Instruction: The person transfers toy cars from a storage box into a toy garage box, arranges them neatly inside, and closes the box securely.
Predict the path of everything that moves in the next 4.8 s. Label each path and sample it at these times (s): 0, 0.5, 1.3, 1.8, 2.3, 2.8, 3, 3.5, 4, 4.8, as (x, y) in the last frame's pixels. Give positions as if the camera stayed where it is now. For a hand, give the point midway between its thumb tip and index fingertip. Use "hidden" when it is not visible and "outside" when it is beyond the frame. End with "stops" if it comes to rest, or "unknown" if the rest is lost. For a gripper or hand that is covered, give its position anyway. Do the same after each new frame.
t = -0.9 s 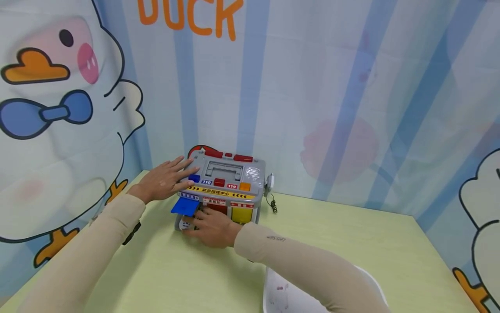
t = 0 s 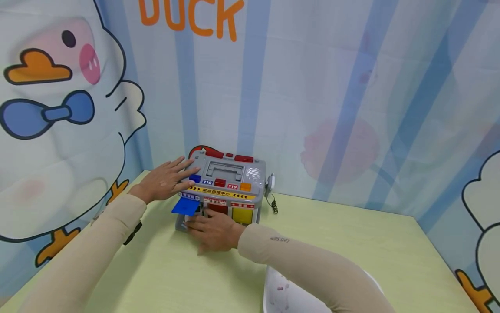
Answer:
right hand: (197, 234) (196, 236) (198, 234) (197, 233) (197, 236) (195, 224) (191, 223) (183, 231) (191, 234) unknown

